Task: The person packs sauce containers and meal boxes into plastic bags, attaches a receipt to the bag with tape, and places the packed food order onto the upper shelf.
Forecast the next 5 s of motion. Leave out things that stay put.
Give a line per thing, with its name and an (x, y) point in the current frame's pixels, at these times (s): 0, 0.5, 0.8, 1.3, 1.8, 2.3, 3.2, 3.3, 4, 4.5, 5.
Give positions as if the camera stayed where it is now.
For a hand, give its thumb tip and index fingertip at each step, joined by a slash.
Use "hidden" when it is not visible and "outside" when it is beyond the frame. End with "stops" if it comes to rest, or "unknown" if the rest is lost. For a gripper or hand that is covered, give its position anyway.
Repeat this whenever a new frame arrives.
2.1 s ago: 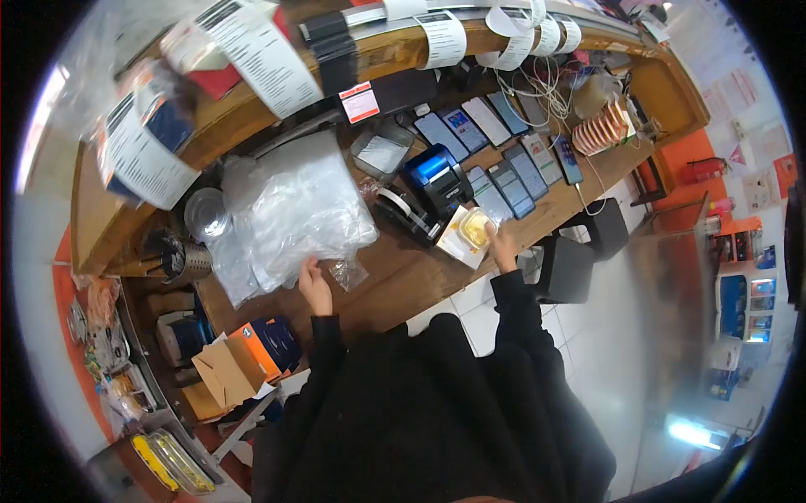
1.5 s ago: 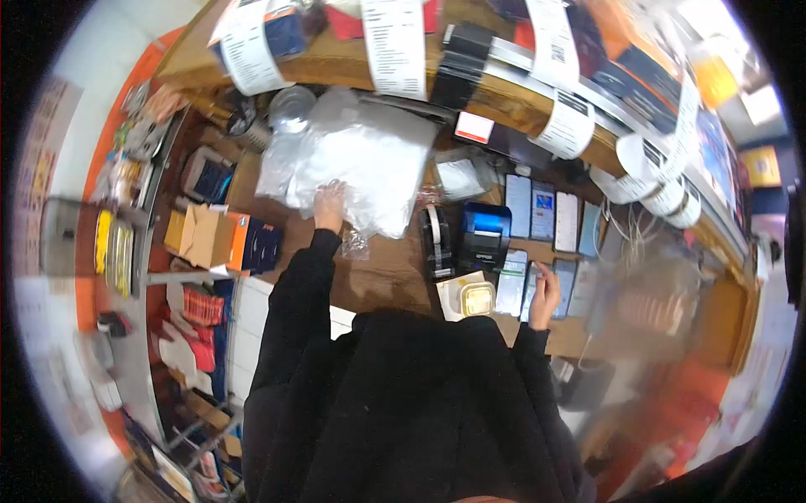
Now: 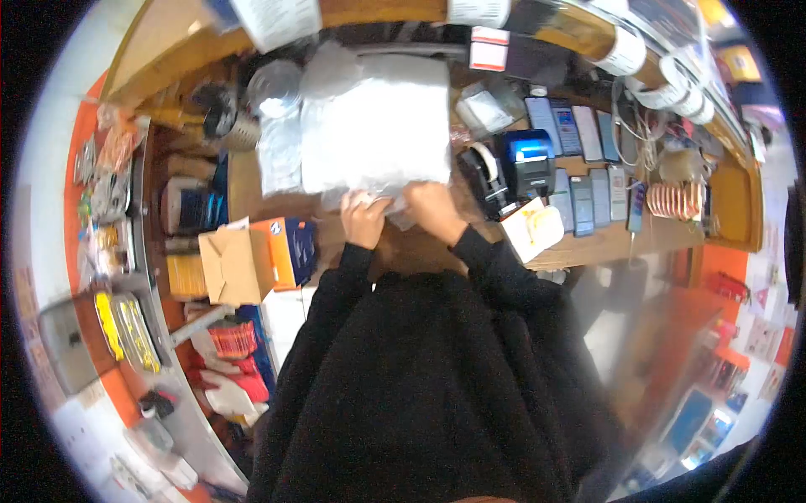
clear plastic bag: (378, 182) (381, 178) (399, 167) (501, 245) (552, 240) (588, 290) (559, 342) (567, 345) (569, 350) (448, 331) (392, 278)
left hand: (381, 202)/(386, 197) (385, 195)/(385, 189) (405, 174)/(400, 177) (386, 194)/(383, 192) (465, 264)/(473, 261) (535, 330)/(537, 284) (574, 333)/(572, 324) (585, 334)/(579, 330) (518, 357)/(524, 350) (377, 368)/(375, 371) (315, 309)/(308, 296)
right hand: (403, 203)/(412, 198) (396, 215)/(405, 204) (396, 216)/(416, 206) (627, 285)/(604, 260) (651, 249)/(646, 238) (653, 275)/(652, 271) (590, 345)/(595, 337) (588, 344)/(595, 334) (641, 335)/(651, 343) (506, 315)/(475, 278) (454, 279)/(440, 247)

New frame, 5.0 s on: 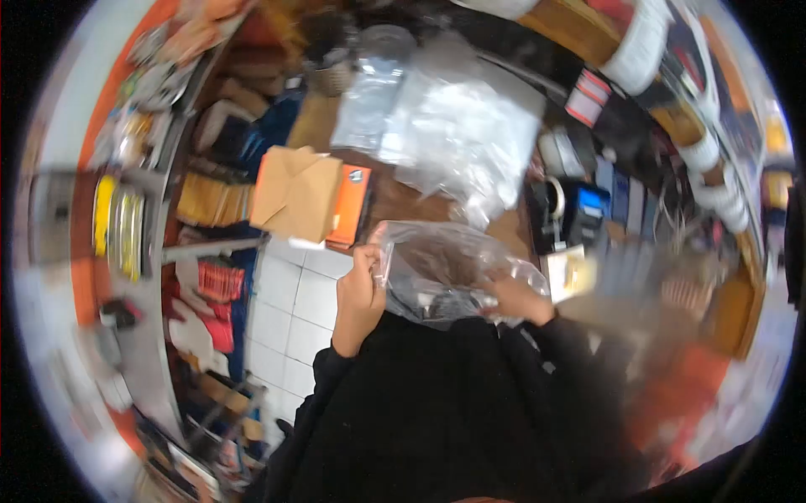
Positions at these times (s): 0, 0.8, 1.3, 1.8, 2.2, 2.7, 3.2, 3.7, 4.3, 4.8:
small clear container of yellow sauce: (578, 273) (566, 218) (471, 175) (471, 175) (471, 175) (471, 175) (467, 168) (477, 252) stops
white, green and yellow meal box: (568, 273) (568, 273) (568, 273) (590, 291) (537, 273) (475, 251) (478, 258) stops
clear plastic bag: (453, 270) (478, 262) (485, 262) (518, 276) (486, 263) (498, 255) (479, 261) (508, 251) (460, 241) (469, 252)
left hand: (375, 273)/(375, 256) (438, 262)/(430, 246) (445, 261)/(440, 246) (491, 260)/(500, 234) (478, 297)/(487, 261) (443, 281)/(451, 253) (448, 285)/(457, 257) (467, 271)/(478, 237) (422, 277)/(431, 242) (425, 272)/(433, 242)
right hand: (496, 293)/(495, 259) (555, 226)/(581, 191) (546, 238)/(563, 222) (593, 311)/(603, 258) (439, 266)/(424, 242) (489, 296)/(484, 246) (468, 183)/(479, 141) (482, 279)/(485, 225) (429, 63)/(441, 47) (460, 79)/(459, 75)

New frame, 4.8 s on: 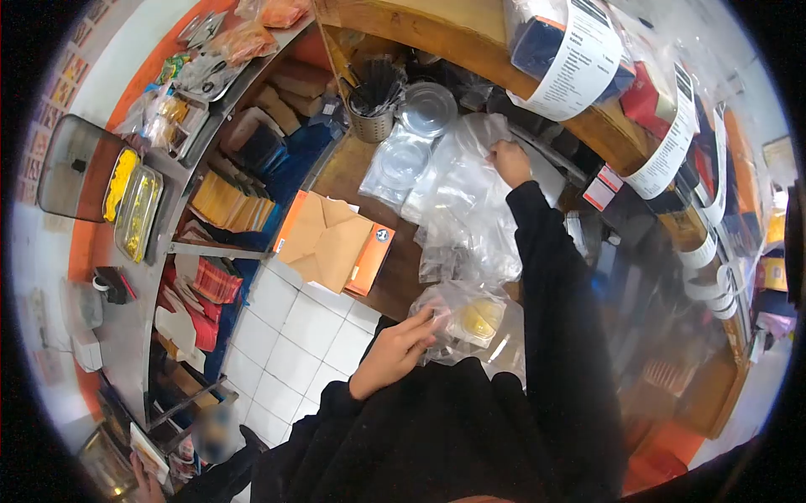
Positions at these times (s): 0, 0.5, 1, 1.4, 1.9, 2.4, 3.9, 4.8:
small clear container of yellow sauce: (480, 318) (480, 318) (480, 318) (480, 318) hidden hidden hidden (501, 350)
white, green and yellow meal box: (475, 322) (475, 322) (475, 322) (475, 322) (475, 322) hidden hidden (499, 358)
clear plastic bag: (472, 327) (476, 341) (496, 347) (501, 333) (515, 347) (479, 296) (486, 321) (499, 327)
left hand: (430, 337)/(442, 313) (433, 349)/(450, 324) (475, 314)/(487, 288) (469, 348)/(479, 328) (532, 359)/(542, 348) (458, 359)/(441, 294) (488, 334)/(482, 327) (495, 329)/(494, 322)
right hand: (491, 154)/(492, 149) (512, 146)/(529, 142) (547, 359)/(542, 357) (500, 335)/(515, 325) (518, 367)/(578, 334) (454, 295)/(460, 280) (524, 323)/(522, 319) (515, 336)/(513, 333)

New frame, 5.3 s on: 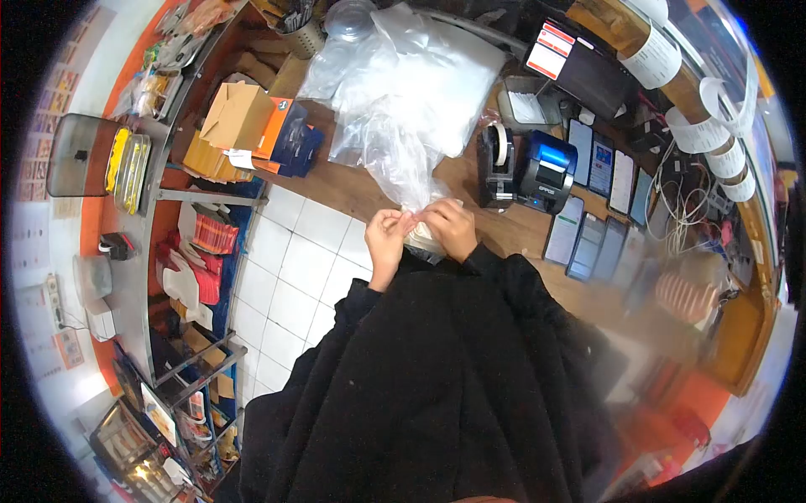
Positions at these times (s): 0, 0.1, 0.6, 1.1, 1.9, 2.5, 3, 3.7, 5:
small clear container of yellow sauce: (424, 231) (425, 230) (434, 229) (429, 232) (429, 233) (431, 208) (407, 184) stops
white, green and yellow meal box: (426, 241) (426, 240) (426, 237) (420, 238) (418, 238) (425, 215) (399, 189) stops
clear plastic bag: (413, 201) (414, 202) (417, 198) (412, 195) (407, 197) (412, 188) (398, 170) stops
white printed receipt: (724, 161) (724, 161) (724, 161) (724, 161) (724, 161) (730, 159) (485, 241) (494, 227) (414, 204)
left hand: (410, 214)/(407, 210) (406, 220)/(406, 213) (428, 207)/(425, 206) (425, 209)/(424, 210) (427, 215)/(426, 209) (437, 235)/(449, 218) (491, 226)/(485, 211) (481, 210)/(496, 211) (391, 211)/(383, 213)
right hand: (428, 217)/(425, 210) (428, 214)/(424, 207) (441, 208)/(440, 205) (444, 209)/(443, 205) (438, 217)/(438, 212) (723, 163)/(726, 175) (493, 257)/(501, 244) (492, 252)/(488, 257) (422, 173)/(420, 170)

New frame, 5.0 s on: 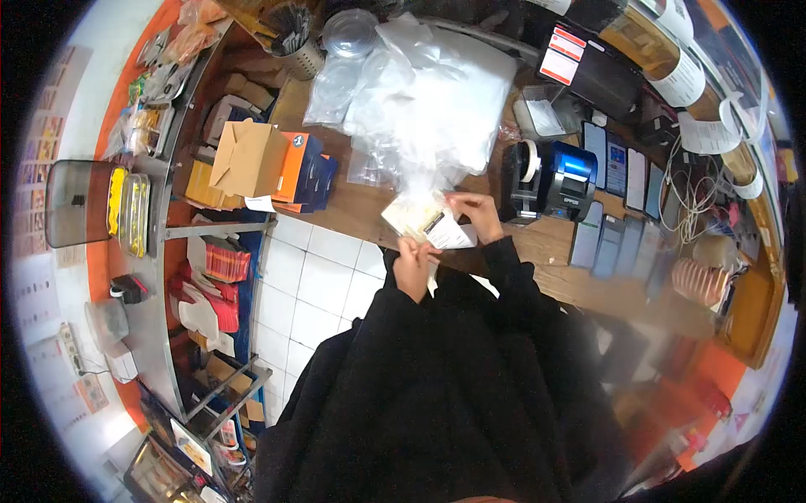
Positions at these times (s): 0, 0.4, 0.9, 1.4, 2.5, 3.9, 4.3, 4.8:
small clear container of yellow sauce: (419, 211) (453, 221) (509, 239) (579, 262) hidden hidden hidden hidden
white, green and yellow meal box: (414, 214) (414, 214) (411, 209) (539, 240) hidden hidden hidden hidden
clear plastic bag: (419, 192) (419, 192) (418, 188) (585, 216) hidden hidden hidden hidden
white printed receipt: (447, 231) (436, 236) (434, 229) (597, 293) hidden hidden hidden hidden
clear plastic bag: hidden hidden hidden hidden (430, 117) (419, 103) (448, 96) (436, 84)
left hand: (424, 240)/(417, 243) (414, 234)/(408, 234) (393, 222)/(385, 213) (532, 328)/(547, 264) (573, 79)/(567, 66) (393, 80)/(393, 93) (428, 114)/(423, 97) (430, 74)/(428, 65)
right hand: (453, 199)/(449, 195) (445, 217)/(451, 212) (438, 211)/(440, 191) (622, 265)/(592, 229) unknown

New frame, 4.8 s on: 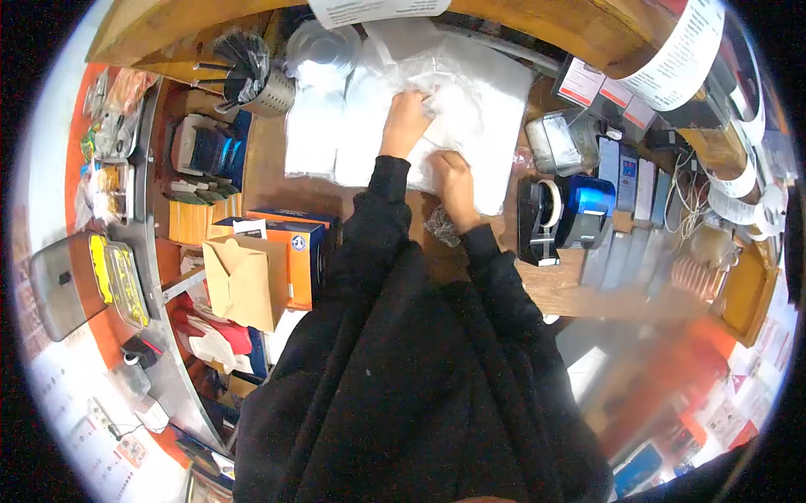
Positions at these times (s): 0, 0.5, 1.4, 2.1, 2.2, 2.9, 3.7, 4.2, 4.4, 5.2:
clear plastic bag: (441, 113) (445, 125) (552, 270) (578, 328) (579, 329) (574, 335) (474, 415) (480, 324) (493, 320) (404, 250)
left hand: (437, 110)/(432, 96) (447, 149)/(435, 115) (481, 289)/(485, 261) (533, 365)/(536, 354) (534, 361)/(534, 353) (530, 360)/(525, 360) (399, 496)/(386, 494) (388, 296)/(392, 271) (415, 325)/(394, 284) (478, 312)/(485, 288)
right hand: (442, 165)/(436, 153) (438, 153)/(441, 149) (650, 301)/(629, 280) (669, 306)/(661, 311) (668, 301)/(660, 305) (636, 334)/(636, 337) (539, 367)/(526, 353) (536, 367)/(540, 352) (554, 333)/(560, 306) (349, 75)/(372, 44)

